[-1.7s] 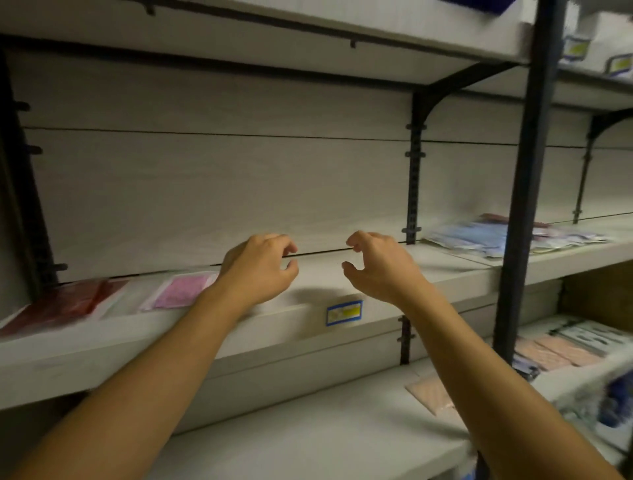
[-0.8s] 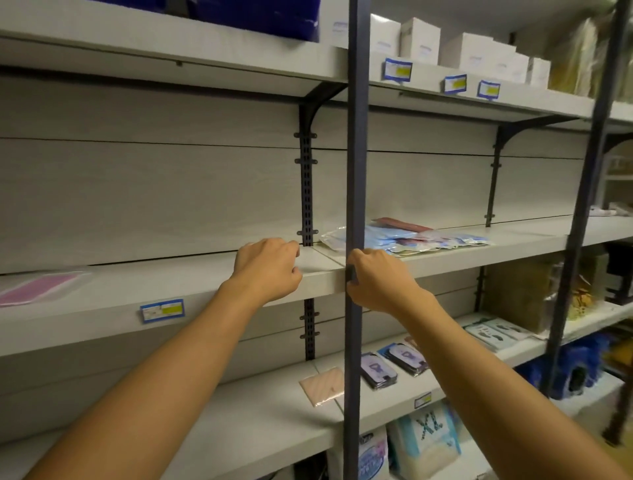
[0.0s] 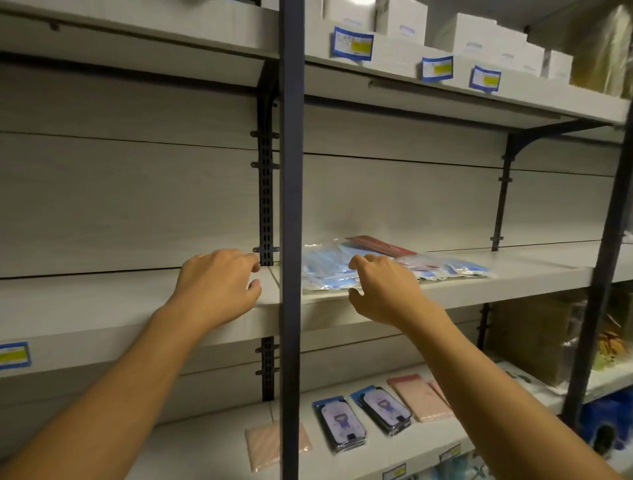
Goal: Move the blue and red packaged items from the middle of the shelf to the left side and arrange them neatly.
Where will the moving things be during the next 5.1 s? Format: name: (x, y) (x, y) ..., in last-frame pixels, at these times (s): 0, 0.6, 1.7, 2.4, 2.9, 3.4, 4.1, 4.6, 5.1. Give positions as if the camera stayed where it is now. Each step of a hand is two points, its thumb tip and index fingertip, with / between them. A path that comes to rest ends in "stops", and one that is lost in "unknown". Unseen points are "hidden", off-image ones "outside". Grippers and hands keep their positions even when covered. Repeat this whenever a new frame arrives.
red packaged face mask: (379, 246) (379, 246) (379, 246) (380, 249) (383, 247) (389, 244) (388, 238) (391, 221) (415, 250)
plain blue packaged face mask: (336, 257) (336, 257) (336, 257) (335, 262) (314, 260) (316, 246) (327, 242) (339, 226) (363, 263)
left hand: (261, 270)/(261, 258) (311, 269)/(293, 279) (349, 238)/(342, 239) (354, 253)/(335, 253) (326, 255)/(304, 232) (329, 238)/(318, 228) (336, 229)/(329, 221) (353, 218)/(342, 205) (389, 263)/(384, 246)
right hand: (353, 288)/(355, 269) (416, 279)/(411, 261) (398, 241)/(394, 232) (377, 244)/(380, 238) (384, 245)/(382, 228) (390, 238)/(387, 237) (394, 232)/(387, 228) (399, 220)/(396, 211) (422, 246)/(419, 234)

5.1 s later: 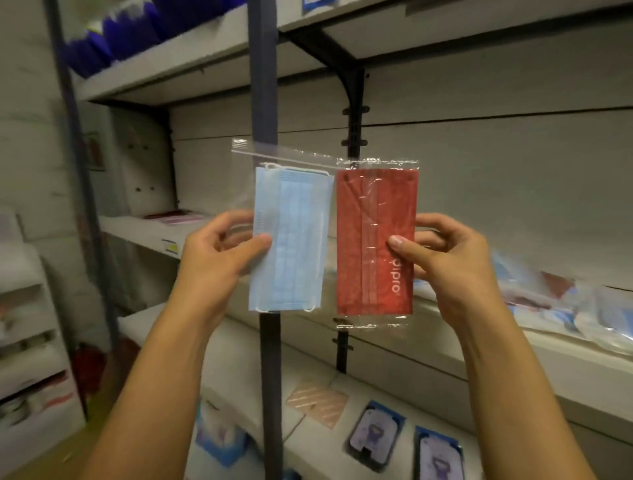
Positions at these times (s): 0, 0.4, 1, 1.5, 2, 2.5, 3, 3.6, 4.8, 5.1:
red packaged face mask: (376, 242) (267, 243) (163, 219) (161, 209) (176, 186) (191, 181) (217, 165) (246, 176) (231, 190) (212, 196)
plain blue packaged face mask: (290, 239) (162, 243) (38, 217) (53, 204) (93, 188) (126, 184) (172, 179) (197, 215) (202, 228) (202, 228)
left hand: (269, 237)/(264, 218) (146, 246)/(137, 227) (36, 217)/(21, 202) (46, 204)/(41, 197) (90, 187)/(86, 182) (128, 184)/(130, 178) (179, 181)/(177, 176) (203, 208)/(204, 206) (184, 202)/(189, 196) (151, 190)/(156, 188)
right hand: (388, 239)/(398, 223) (271, 240)/(278, 231) (149, 214)/(155, 206) (146, 203)/(152, 198) (161, 180)/(164, 177) (172, 177)/(173, 175) (197, 166)/(200, 163) (227, 178)/(227, 176) (205, 185)/(212, 183) (189, 189)/(195, 190)

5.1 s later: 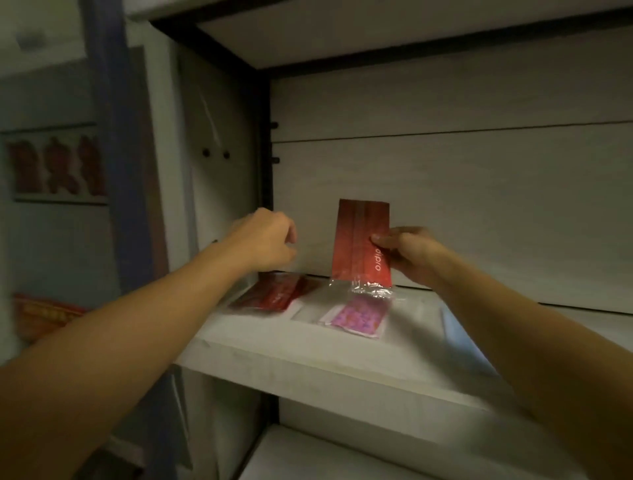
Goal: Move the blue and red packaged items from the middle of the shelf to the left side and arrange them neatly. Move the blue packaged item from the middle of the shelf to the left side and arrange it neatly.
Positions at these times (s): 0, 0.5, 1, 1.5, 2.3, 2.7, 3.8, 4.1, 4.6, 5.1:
red packaged face mask: (362, 246) (278, 281) (286, 285) (286, 285) (286, 285) (286, 285) (286, 285) (286, 285) (286, 285) hidden
left hand: (293, 251)/(294, 244) (239, 254)/(238, 252) (271, 256)/(268, 253) (419, 277)/(422, 265) outside outside outside unknown
right hand: (371, 243)/(372, 242) (284, 275)/(290, 269) (318, 265)/(335, 265) (509, 302)/(515, 285) outside unknown

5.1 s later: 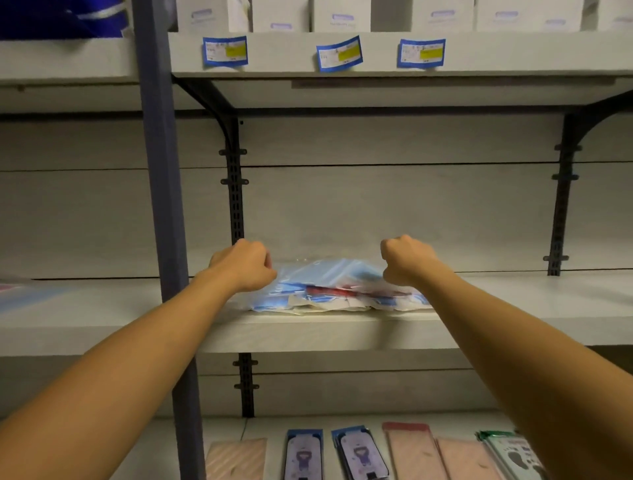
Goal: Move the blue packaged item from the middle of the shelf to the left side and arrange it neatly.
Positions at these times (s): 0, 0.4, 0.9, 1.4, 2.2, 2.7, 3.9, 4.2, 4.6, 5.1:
plain blue packaged face mask: (313, 274) (313, 274) (316, 274) (303, 263) (308, 256) (307, 233) (47, 327) outside outside outside
patterned blue packaged face mask: hidden hidden (368, 274) (363, 254) (364, 257) (386, 210) (198, 269) (74, 315) outside outside
left hand: (270, 270)/(269, 273) (300, 258)/(298, 262) (309, 264)/(294, 265) (298, 250)/(286, 240) (299, 250)/(293, 240) (294, 231)/(288, 220) outside outside outside outside
right hand: (394, 267)/(389, 258) (382, 269)/(387, 269) (368, 266)/(376, 269) (374, 248)/(373, 244) (373, 261)/(378, 261) (398, 221)/(401, 215) (236, 277)/(234, 269) (128, 319)/(124, 310) (22, 321)/(17, 310) outside

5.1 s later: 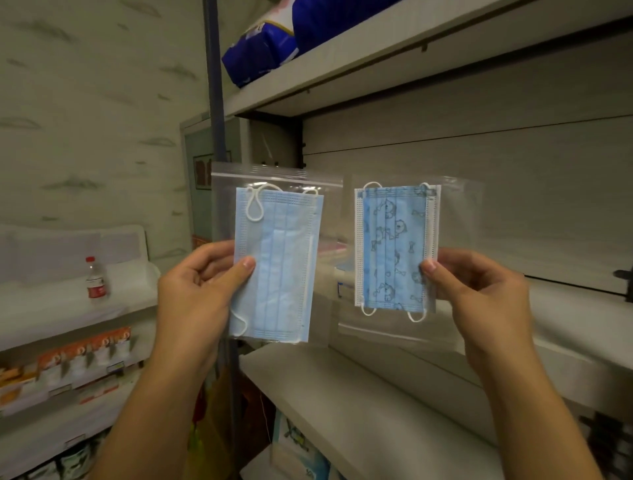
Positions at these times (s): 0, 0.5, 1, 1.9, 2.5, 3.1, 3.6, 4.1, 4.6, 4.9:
plain blue packaged face mask: (276, 264) (309, 221) (359, 204) (372, 245) (370, 263) stops
patterned blue packaged face mask: (396, 247) (413, 211) (423, 198) (427, 210) (430, 210) (427, 250) (427, 273) stops
left hand: (251, 259)/(242, 246) (293, 219)/(287, 209) (348, 200)/(344, 194) (363, 237)/(361, 235) (359, 259)/(355, 251) (367, 234)/(371, 227) (366, 237)/(372, 231) (364, 242)/(370, 237) (377, 242)/(384, 239) (398, 252)/(400, 254)
right hand: (426, 261)/(428, 254) (433, 220)/(433, 215) (437, 204)/(438, 202) (439, 219)/(437, 217) (440, 219)/(441, 215) (434, 250)/(441, 249) (431, 274)/(451, 278) (444, 255)/(468, 251) (459, 276)/(477, 268) (490, 302)/(517, 290)

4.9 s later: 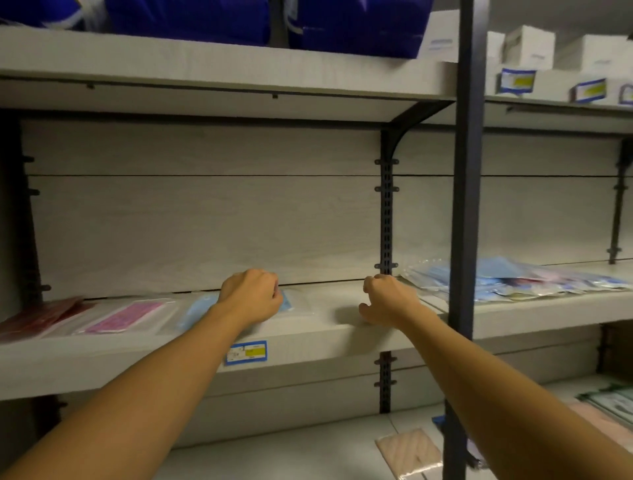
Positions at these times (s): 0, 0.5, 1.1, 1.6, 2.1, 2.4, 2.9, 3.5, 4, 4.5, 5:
plain blue packaged face mask: (497, 267) (497, 267) (497, 267) (497, 267) (497, 267) (497, 267) (478, 271) (488, 271) (508, 264) (519, 276) (475, 290)
patterned blue packaged face mask: hidden hidden hidden hidden hidden (525, 266) (515, 263) (544, 253) (555, 219) (530, 231) (495, 245)
left hand: (276, 287)/(272, 289) (369, 310)/(360, 308) (501, 307)/(491, 308) (502, 277)/(496, 276) (477, 264)/(475, 269) (491, 260)/(481, 267) (469, 266)/(448, 250) (472, 264)/(459, 256) (495, 256)/(484, 246) (516, 264)/(494, 249) (462, 282)/(439, 270)
right hand: (361, 304)/(367, 290) (446, 325)/(442, 306) (589, 332)/(577, 313) (595, 302)/(588, 291) (581, 273)/(576, 269) (540, 257)/(553, 264) (523, 265)/(525, 264) (544, 252)/(553, 251) (550, 229)/(555, 227) (530, 236)/(524, 234) (502, 250)/(488, 248)

